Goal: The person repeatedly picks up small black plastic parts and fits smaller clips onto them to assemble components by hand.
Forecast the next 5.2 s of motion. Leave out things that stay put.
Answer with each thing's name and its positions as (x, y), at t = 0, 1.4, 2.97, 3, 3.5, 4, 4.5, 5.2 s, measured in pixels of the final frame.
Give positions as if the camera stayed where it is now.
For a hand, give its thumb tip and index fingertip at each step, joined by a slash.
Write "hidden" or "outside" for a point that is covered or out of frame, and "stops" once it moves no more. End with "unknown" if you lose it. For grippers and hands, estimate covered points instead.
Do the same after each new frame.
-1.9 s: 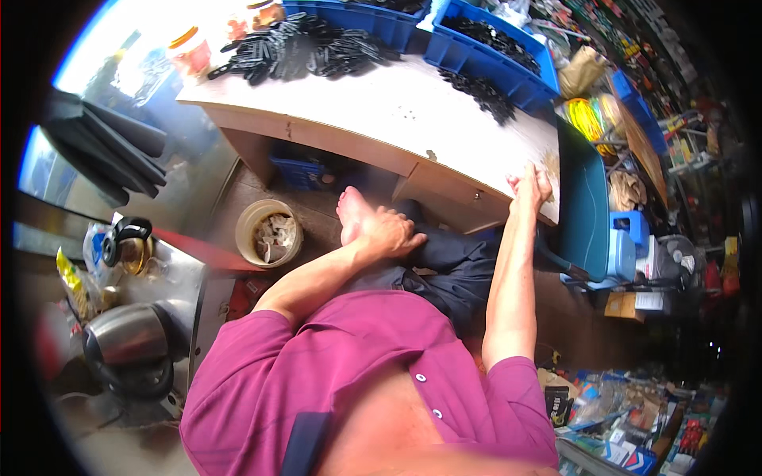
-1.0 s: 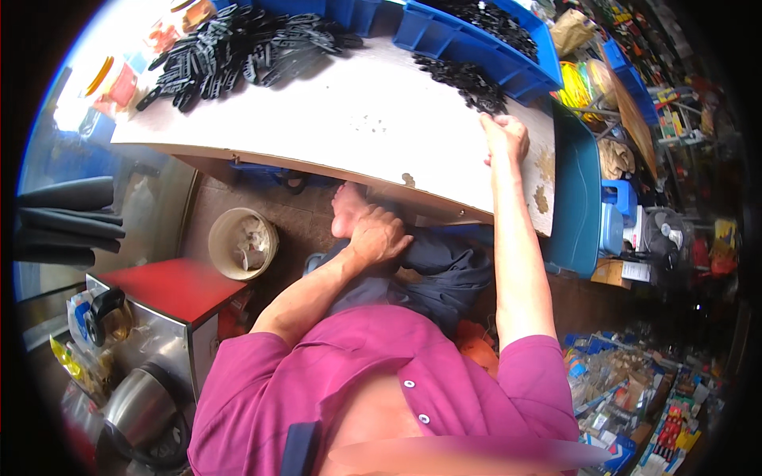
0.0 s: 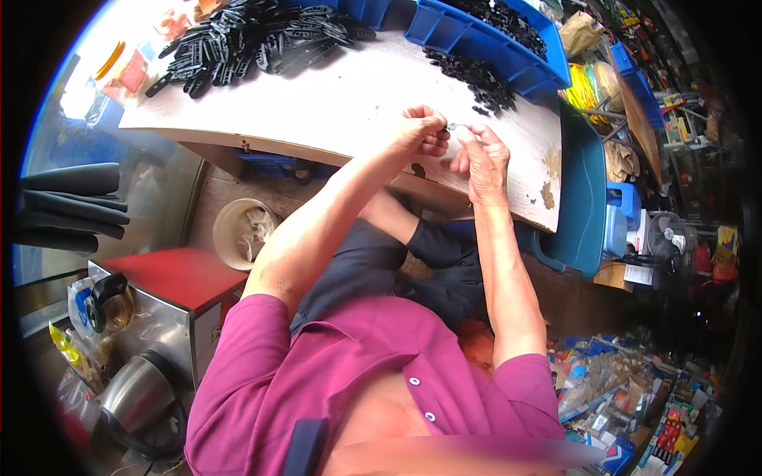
small black clip with spring: (450, 127) (451, 130) (462, 130) (463, 129) (465, 138) hidden hidden hidden
long black plastic part: hidden (363, 69) (412, 119) (415, 120) (451, 138) (455, 139) (461, 144) hidden
small black clip with spring: (480, 111) (480, 111) (480, 111) (480, 111) (480, 111) (480, 111) (480, 111) (487, 127)
left hand: (446, 120)/(444, 128) (348, 79)/(358, 62) (406, 127)/(407, 115) (410, 129)/(411, 117) (462, 148)/(463, 138) (454, 128)/(452, 131) (457, 132)/(461, 135) (479, 127)/(476, 126)
right hand: (460, 133)/(461, 128) (464, 134)/(462, 134) (475, 134)/(471, 135) (476, 134)/(472, 135) (475, 139)/(473, 137) (468, 132)/(464, 134) (472, 135)/(464, 144) (530, 146)/(524, 146)

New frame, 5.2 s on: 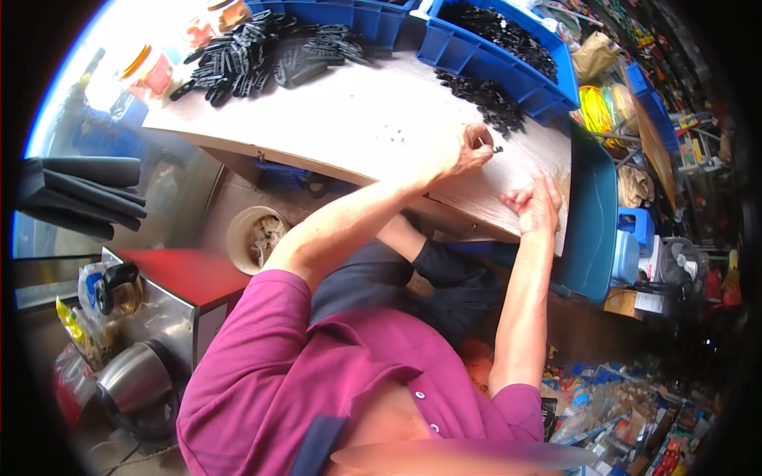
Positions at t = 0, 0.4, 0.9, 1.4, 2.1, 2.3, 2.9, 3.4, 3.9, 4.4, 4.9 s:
small black clip with spring: (497, 150) (493, 158) (487, 169) (492, 168) (490, 166) (495, 164) (475, 162) hidden hidden hidden hidden
long black plastic part: (307, 73) (307, 73) hidden hidden (356, 97) (370, 102) (463, 164) (469, 165) (483, 169) hidden hidden
left hand: (489, 150)/(487, 149) (496, 169)/(493, 174) (485, 162)/(483, 169) (329, 70)/(326, 69) (350, 102)/(348, 87) (369, 112)/(363, 101) (470, 175)/(472, 163) (465, 157)/(464, 159) (470, 162)/(469, 163) (472, 170)/(472, 170) (475, 161)/(475, 159)
right hand: (539, 170)/(533, 170) (504, 162)/(500, 168) (494, 166)/(494, 164) (503, 169)/(501, 170) (502, 170)/(501, 171) (505, 168)/(504, 168) (487, 164)/(486, 162) (482, 159)/(478, 162) (493, 166)/(491, 180) (525, 146)/(524, 153) (514, 141)/(513, 145)

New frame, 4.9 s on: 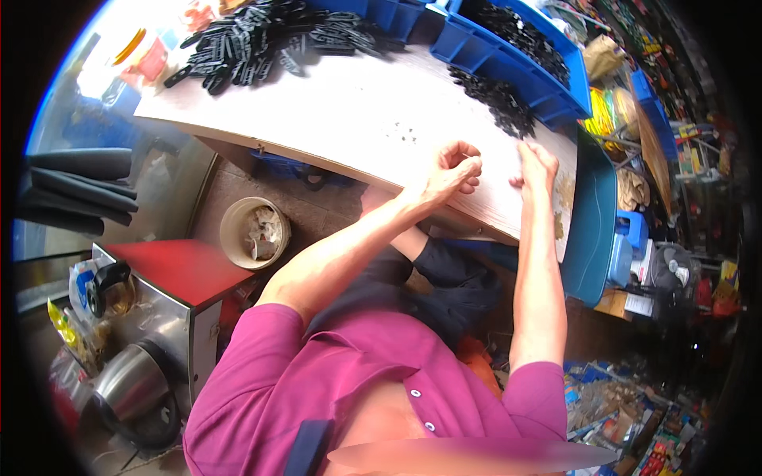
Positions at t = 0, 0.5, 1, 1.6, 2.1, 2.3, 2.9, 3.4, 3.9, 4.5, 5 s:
long black plastic part: hidden hidden hidden hidden hidden hidden hidden (405, 64) (424, 98) (443, 139) (464, 154)
long black plastic part: hidden hidden hidden hidden (386, 65) (392, 77) (383, 84) stops
left hand: (482, 162)/(480, 160) (476, 139)/(471, 143) (460, 141)/(459, 144) (446, 119)/(446, 110) (372, 63)/(384, 51) (379, 75)/(386, 63) (373, 57)/(364, 49) (408, 75)/(401, 61) (433, 145)/(436, 130) (445, 146)/(441, 133) (478, 164)/(475, 157)
right hand: (519, 141)/(518, 145) (479, 157)/(479, 153) (468, 151)/(472, 143) (479, 157)/(480, 152) (481, 158)/(481, 155) (479, 159)/(479, 154) (481, 159)/(481, 154) (486, 158)/(485, 155) (488, 157)/(487, 156) (489, 154)/(486, 150) (486, 159)/(486, 157)

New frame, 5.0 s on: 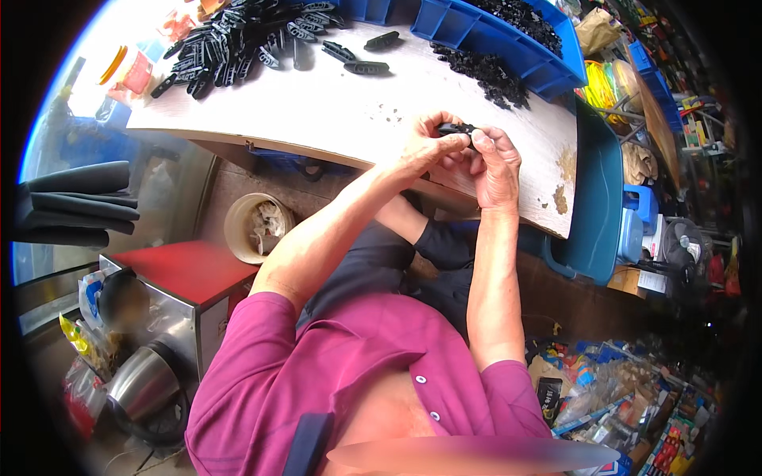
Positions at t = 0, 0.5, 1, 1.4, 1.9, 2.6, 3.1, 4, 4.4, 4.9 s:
long black plastic part: (454, 130) (460, 136) (457, 135) (465, 132) (575, 142) hidden hidden hidden hidden hidden
long black plastic part: (367, 68) (367, 68) (367, 68) (367, 68) (401, 77) (391, 79) (391, 79) (402, 79) (459, 129) (470, 136)
left hand: (468, 138)/(466, 131) (462, 119)/(462, 128) (455, 120)/(455, 125) (447, 121)/(440, 118) (393, 82)/(400, 68) (415, 144)/(418, 127) (476, 132)/(479, 114) (392, 86)/(385, 66) (466, 139)/(466, 124) (471, 128)/(471, 128)
right hand: (478, 133)/(478, 131) (472, 130)/(472, 129) (467, 124)/(461, 134) (486, 125)/(478, 142) (567, 147)/(566, 151) (509, 111)/(513, 112) (487, 127)/(481, 131) (487, 132)/(486, 128) (491, 129)/(492, 128) (480, 131)/(482, 130)

